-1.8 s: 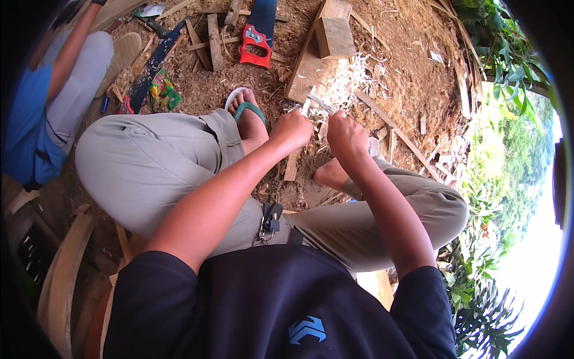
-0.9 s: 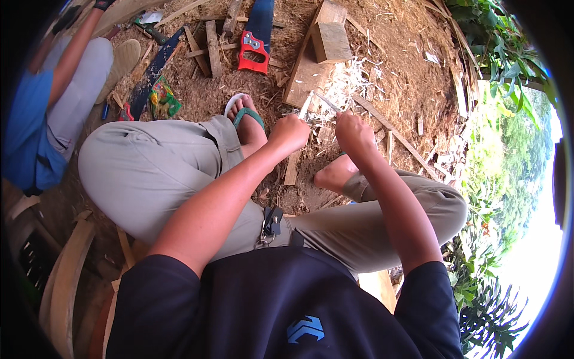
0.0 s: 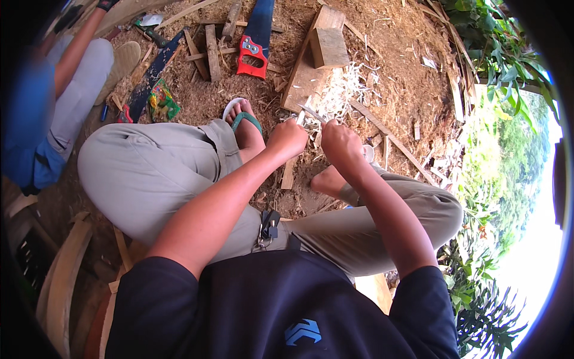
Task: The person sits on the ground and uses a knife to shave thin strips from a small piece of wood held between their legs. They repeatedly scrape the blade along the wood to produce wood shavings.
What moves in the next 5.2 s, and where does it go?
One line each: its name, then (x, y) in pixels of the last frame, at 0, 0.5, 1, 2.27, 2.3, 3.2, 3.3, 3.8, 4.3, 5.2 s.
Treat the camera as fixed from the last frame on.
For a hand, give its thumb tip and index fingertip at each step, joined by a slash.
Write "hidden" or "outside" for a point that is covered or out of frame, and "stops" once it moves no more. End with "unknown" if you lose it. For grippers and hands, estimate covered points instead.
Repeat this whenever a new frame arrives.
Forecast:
curved-blade knife: (318, 118) (352, 92) (391, 69) (370, 65) (366, 63) (333, 75) (327, 86) (308, 114) (320, 107) (306, 127)
thin pale wooden stick: (301, 116) (314, 100) (340, 84) (336, 87) (335, 86) (313, 86) (310, 91) (295, 99) (299, 109) (292, 110)
left hand: (299, 125)/(293, 128) (305, 114)/(301, 116) (321, 101)/(320, 94) (330, 116)/(326, 116) (329, 115)/(325, 114) (308, 103)/(300, 105) (301, 104)/(295, 110) (288, 107)/(283, 116) (289, 113)/(289, 120) (291, 124)/(289, 130)
right hand: (330, 126)/(337, 131) (354, 101)/(358, 115) (365, 82)/(371, 88) (349, 84)/(356, 83) (346, 85)/(352, 84) (336, 91)/(344, 101) (335, 100)/(342, 109) (320, 128)/(327, 135) (324, 128)/(327, 126) (313, 138)/(322, 147)

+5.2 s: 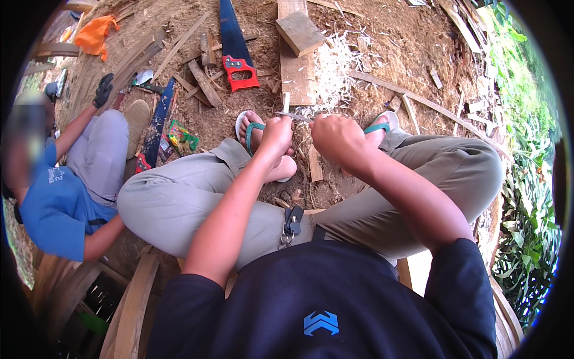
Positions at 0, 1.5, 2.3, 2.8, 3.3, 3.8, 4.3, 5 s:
curved-blade knife: (302, 118) (310, 117) (301, 108) (305, 110) (313, 116) (316, 105) (315, 113) (309, 116)
thin pale wooden stick: (286, 108) (296, 108) (296, 109) (296, 110) (299, 109) (300, 110) (297, 108) (294, 107)
left hand: (290, 121)/(291, 127) (300, 119)/(306, 126) (301, 118)/(308, 126) (304, 117)/(308, 125) (305, 116)/(306, 127) (304, 116)/(308, 130) (297, 114)/(304, 131) (294, 117)/(301, 134)
right hand: (312, 127)/(327, 132) (331, 138)/(334, 131) (319, 118)/(327, 117) (326, 124)/(331, 120) (322, 120)/(337, 124) (327, 116)/(337, 119) (338, 133)/(344, 128) (325, 128)/(334, 131)

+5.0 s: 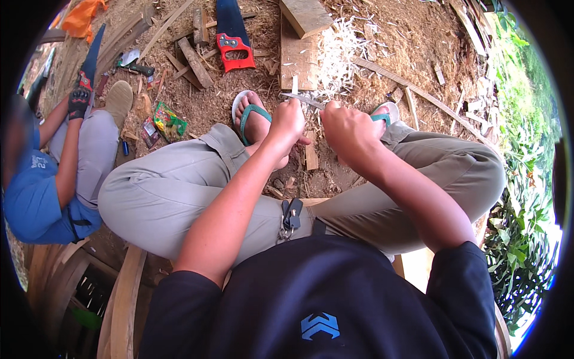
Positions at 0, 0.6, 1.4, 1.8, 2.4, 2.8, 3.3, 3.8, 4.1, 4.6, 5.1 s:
curved-blade knife: (312, 102) (313, 103) (312, 104) (302, 95) (304, 94) (297, 91) (307, 88) (312, 94) (311, 95) (308, 81) (313, 97)
left hand: (294, 102)/(301, 121) (295, 104)/(300, 110) (295, 106)/(300, 112) (291, 104)/(296, 114) (287, 98)/(292, 107) (287, 101)/(292, 111) (292, 101)/(296, 111) (293, 103)/(298, 111) (294, 104)/(298, 114) (292, 103)/(295, 114) (303, 106)/(302, 117)
right hand: (329, 116)/(338, 119) (335, 123)/(339, 120) (334, 127)/(336, 122) (316, 122)/(321, 110) (318, 124)/(319, 114) (315, 122)/(315, 107) (324, 113)/(327, 108) (321, 103)/(333, 111) (331, 120)/(331, 113) (325, 110)/(325, 102) (327, 106)/(338, 113)

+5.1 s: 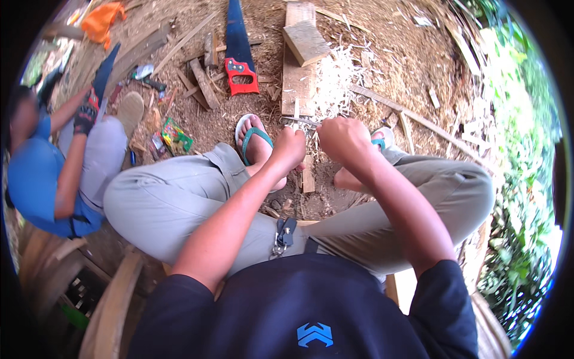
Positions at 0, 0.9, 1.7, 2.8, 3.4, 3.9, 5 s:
curved-blade knife: (309, 122) (310, 124) (313, 97) (298, 102) (310, 112) (303, 122) (321, 124)
left hand: (300, 130)/(299, 141) (299, 125)/(301, 141) (291, 125)/(295, 133) (280, 127)/(281, 137) (290, 127)/(289, 137) (291, 128)/(294, 147) (309, 133)/(309, 139)
right hand: (321, 130)/(332, 137) (318, 129)/(330, 135) (320, 107)/(329, 116) (313, 118)/(317, 118) (318, 121)/(329, 133) (312, 134)/(324, 141) (326, 126)/(337, 131)

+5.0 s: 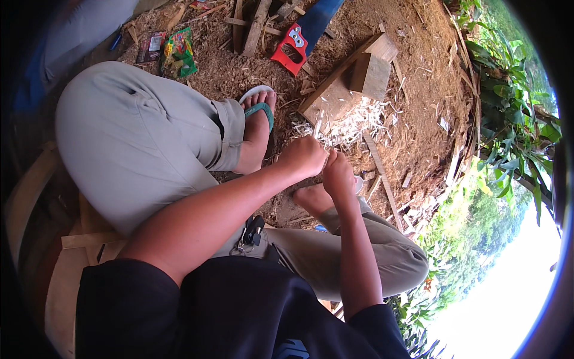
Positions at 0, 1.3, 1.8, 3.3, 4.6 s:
curved-blade knife: (326, 145) (327, 135) (327, 138) (373, 138) (386, 115)
thin pale wooden stick: (317, 129) (317, 130) (317, 128) (339, 110) (357, 89)
left hand: (317, 149)/(310, 152) (327, 145)/(313, 156) (325, 147)/(312, 155) (331, 126)/(317, 133) (335, 112)/(337, 117)
right hand: (331, 152)/(333, 160) (321, 146)/(325, 152) (320, 148)/(323, 154) (375, 145)/(371, 156) (380, 132)/(376, 136)

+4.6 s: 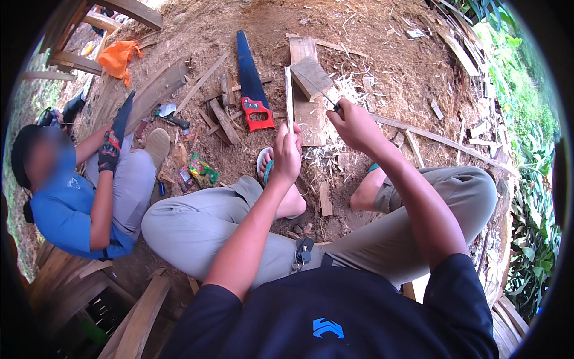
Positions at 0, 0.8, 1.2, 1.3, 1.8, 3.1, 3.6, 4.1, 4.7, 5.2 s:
curved-blade knife: (326, 97) (336, 85) (350, 76) (349, 77) (351, 75) (317, 143) (316, 150) (320, 148) (318, 152) (306, 149)
thin pale wooden stick: (290, 106) (309, 109) (327, 115) (327, 114) (327, 116) (303, 144) (306, 142) (306, 143) (308, 142) (301, 140)
left hand: (292, 133)/(299, 133) (305, 143)/(313, 138) (316, 139)/(322, 146) (315, 138)/(322, 148) (316, 138)/(323, 149) (303, 151)/(302, 160) (309, 153)/(313, 158) (309, 154)/(311, 162) (310, 151)/(313, 162) (299, 154)/(301, 158)
right hand: (332, 113)/(341, 116) (326, 115)/(340, 115) (328, 103)/(346, 104) (328, 104)/(347, 105) (334, 101)/(347, 103) (334, 160)/(340, 158) (329, 156)/(340, 160) (332, 156)/(341, 157) (336, 164)/(343, 162) (327, 160)/(329, 158)

